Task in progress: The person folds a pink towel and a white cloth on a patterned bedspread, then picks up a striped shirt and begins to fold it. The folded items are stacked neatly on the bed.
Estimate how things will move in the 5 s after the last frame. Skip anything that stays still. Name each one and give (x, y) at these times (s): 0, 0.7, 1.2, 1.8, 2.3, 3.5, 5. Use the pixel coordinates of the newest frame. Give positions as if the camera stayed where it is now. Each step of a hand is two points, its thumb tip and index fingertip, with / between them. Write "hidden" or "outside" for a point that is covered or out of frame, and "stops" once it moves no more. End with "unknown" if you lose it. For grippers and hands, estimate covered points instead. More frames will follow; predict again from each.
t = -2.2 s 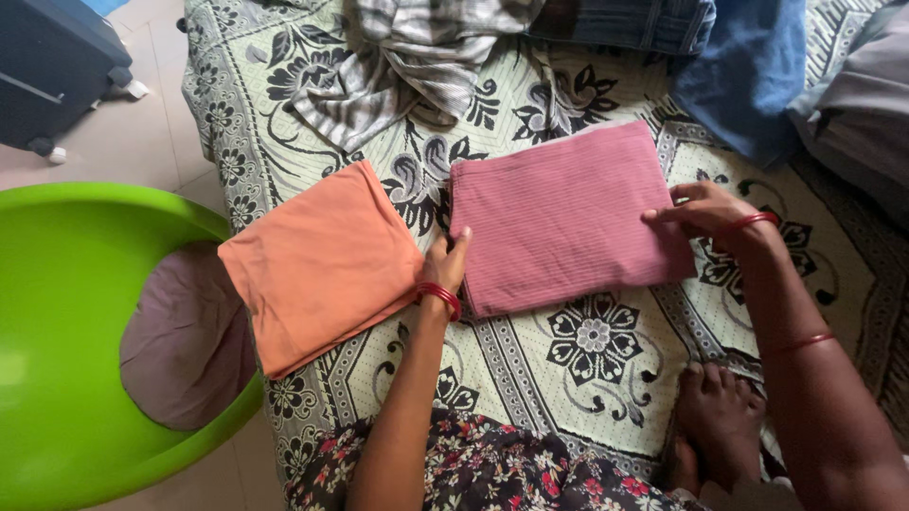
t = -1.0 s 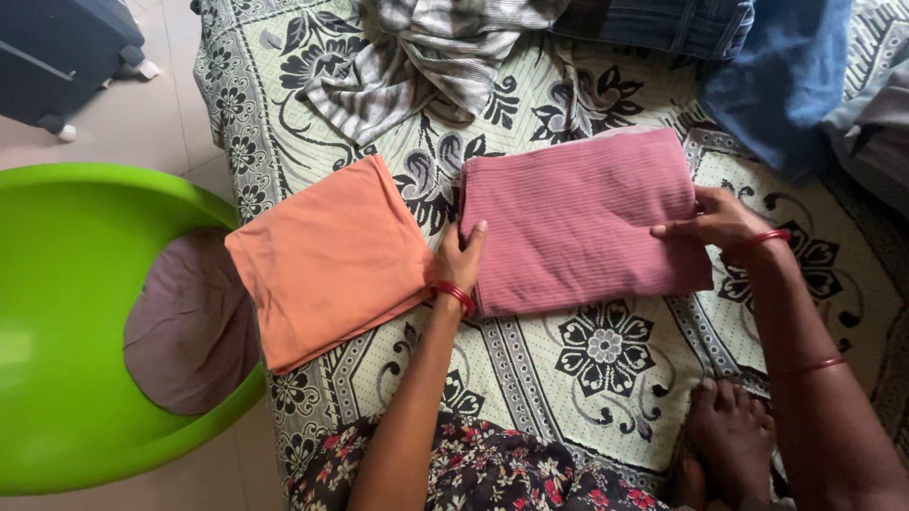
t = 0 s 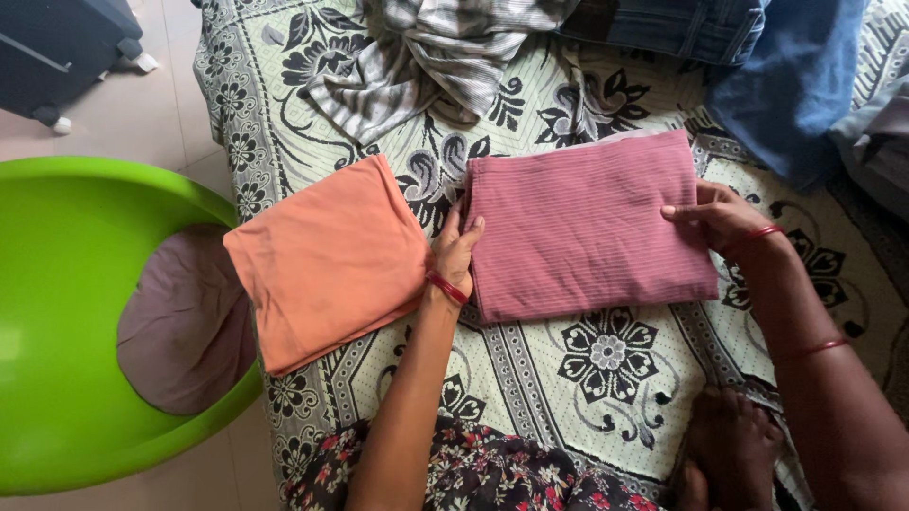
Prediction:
pink folded cloth with striped border: (588, 227) (585, 226) (584, 222) (620, 85) (581, 222) (582, 223) (590, 223)
left hand: (485, 219)/(476, 192) (479, 182)/(478, 186) (495, 165)/(468, 152) (454, 164)/(478, 121) (515, 304)/(517, 294) (542, 287)/(515, 236) (584, 332)/(565, 268)
right hand: (667, 210)/(660, 194) (646, 174)/(648, 169) (639, 156)/(649, 127) (701, 406)/(711, 392) (674, 304)/(645, 275) (661, 147)/(687, 107) (549, 254)/(532, 197)

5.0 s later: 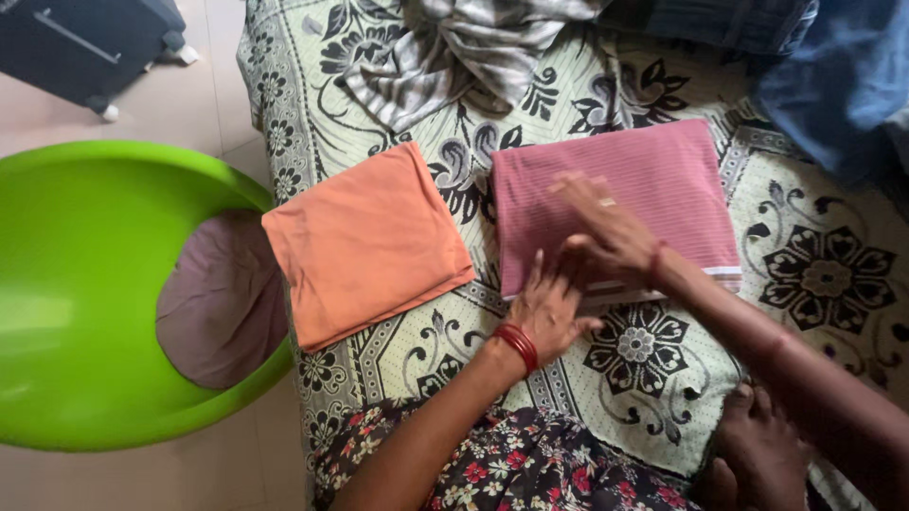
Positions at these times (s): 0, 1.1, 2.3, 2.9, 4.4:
pink folded cloth with striped border: (614, 213) (607, 214) (607, 218) (605, 214) (390, 223)
left hand: (604, 323)/(587, 259) (537, 259)/(491, 228) (537, 258)/(512, 228) (538, 240)/(526, 197) (301, 284)/(279, 215)
right hand: (571, 243)/(555, 187) (714, 205)/(739, 183) (687, 216)/(714, 210) (628, 350)/(594, 334) (491, 230)/(487, 180)

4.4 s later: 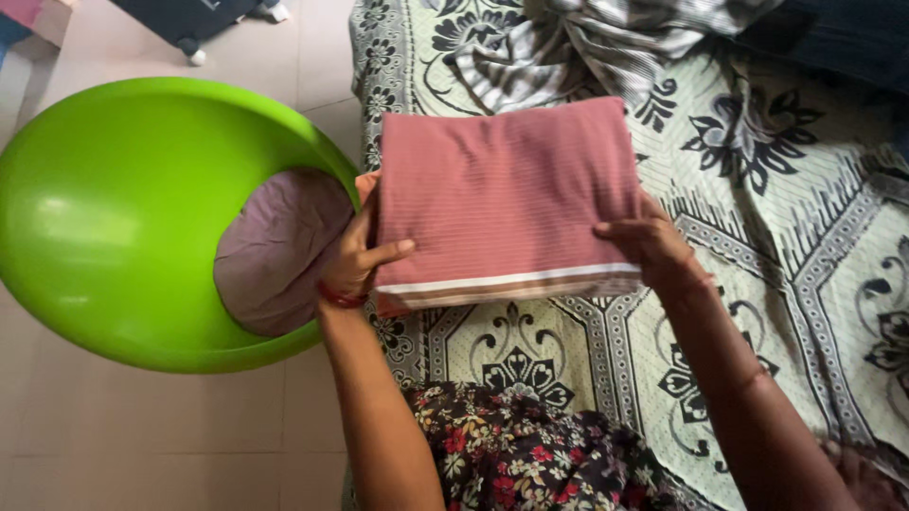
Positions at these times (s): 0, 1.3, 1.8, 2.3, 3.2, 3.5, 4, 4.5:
pink folded cloth with striped border: (507, 206) (448, 209) (447, 220) stops
left hand: (410, 250)/(396, 179) (375, 251)/(322, 203) (421, 189)/(403, 156) (405, 186)/(371, 164) (454, 210)/(413, 180) (482, 209)/(431, 167) (543, 225)/(527, 185) (546, 220)/(539, 187)
right hand: (600, 231)/(600, 181) (537, 200)/(557, 160) (457, 172)/(460, 129) (513, 163)/(536, 122) (563, 274)/(581, 228) (579, 303)/(593, 258) (612, 250)/(612, 234) (654, 59)/outside

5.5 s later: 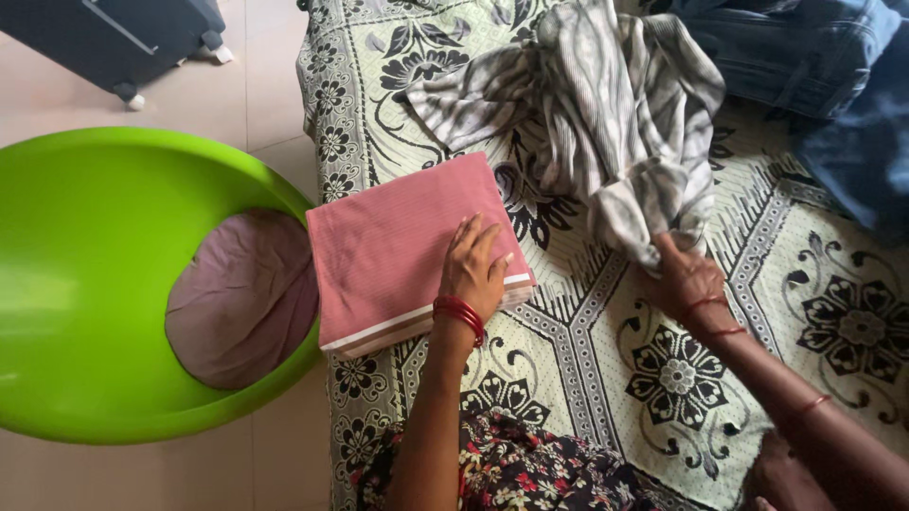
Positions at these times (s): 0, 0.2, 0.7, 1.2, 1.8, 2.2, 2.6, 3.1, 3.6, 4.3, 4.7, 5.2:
grey and white striped shirt: (611, 125) (615, 138) (608, 191) (602, 203) (799, 171) (820, 202) (751, 248) (748, 245) (739, 247) (734, 251) (740, 240) (730, 237)
left hand: (506, 258)/(494, 224) (513, 261)/(502, 229) (547, 275)/(543, 242) (614, 358)/(611, 262) (615, 331)/(633, 276) (631, 327)/(636, 280) (613, 291)/(591, 266) (603, 303)/(602, 260) (560, 302)/(567, 270) (568, 296)/(572, 270) (597, 286)/(579, 250) (626, 358)/(642, 327)
right hand: (637, 265)/(656, 242) (618, 292)/(637, 281) (547, 371)/(557, 348) (660, 181)/(721, 137) (755, 458)/(767, 436) (753, 444)/(779, 429) (618, 381)/(595, 343) (676, 283)/(669, 245) (644, 334)/(633, 311) (651, 336)/(639, 305) (665, 304)/(659, 281) (666, 296)/(669, 279)

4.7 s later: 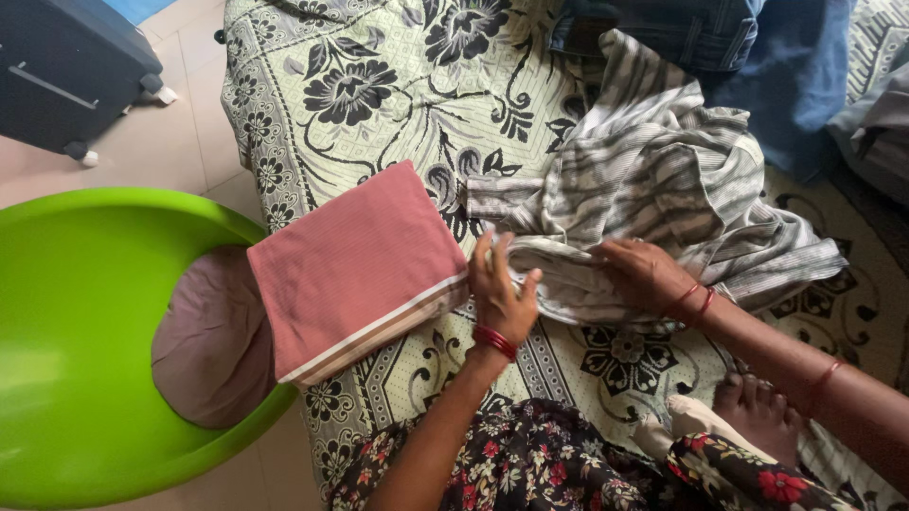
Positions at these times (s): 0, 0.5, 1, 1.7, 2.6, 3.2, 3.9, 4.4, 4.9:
left hand: (531, 270)/(505, 239) (574, 334)/(584, 301) (490, 277)/(513, 272) (590, 312)/(593, 291) (586, 303)/(583, 286) (584, 295)/(576, 279) stops
right hand: (601, 276)/(591, 255) (603, 268)/(604, 251) (673, 200)/(667, 199) (648, 225)/(661, 218) (614, 268)/(625, 250) (607, 277)/(616, 227) (615, 266)/(630, 236) (628, 253)/(631, 244) (600, 269)/(610, 256)

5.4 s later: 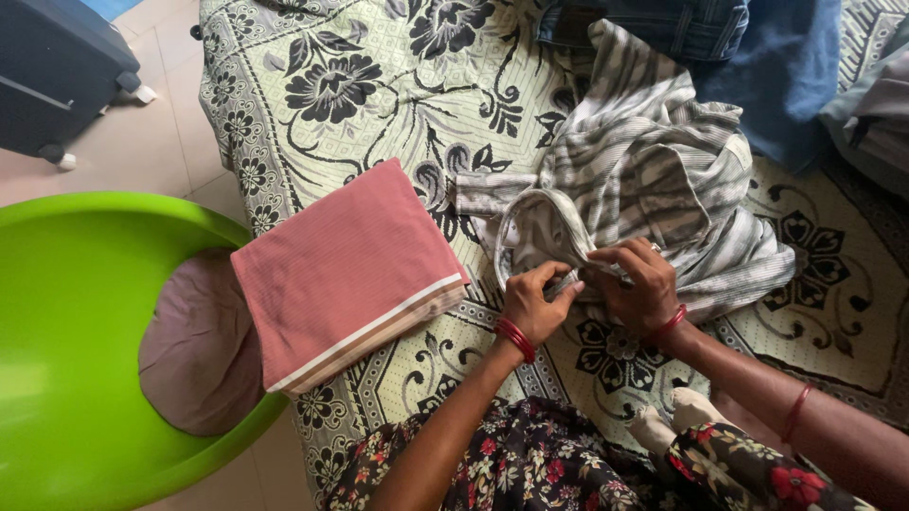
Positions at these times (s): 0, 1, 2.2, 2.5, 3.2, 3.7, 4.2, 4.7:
grey and white striped shirt: (642, 192) (640, 190) (640, 193) (639, 194) (641, 201) (651, 204) stops
left hand: (580, 284)/(567, 268) (568, 273)/(556, 264) (550, 255)/(537, 232) (536, 254)/(527, 233) (573, 220)/(548, 202) (573, 214)/(545, 191) (579, 213)/(554, 196) (574, 211)/(544, 190)
right hand: (590, 273)/(594, 255) (585, 262)/(591, 243) (578, 247)/(563, 222) (574, 248)/(556, 225) (603, 238)/(592, 202) (779, 266)/(717, 231) (746, 401)/(758, 386) (621, 274)/(597, 253)

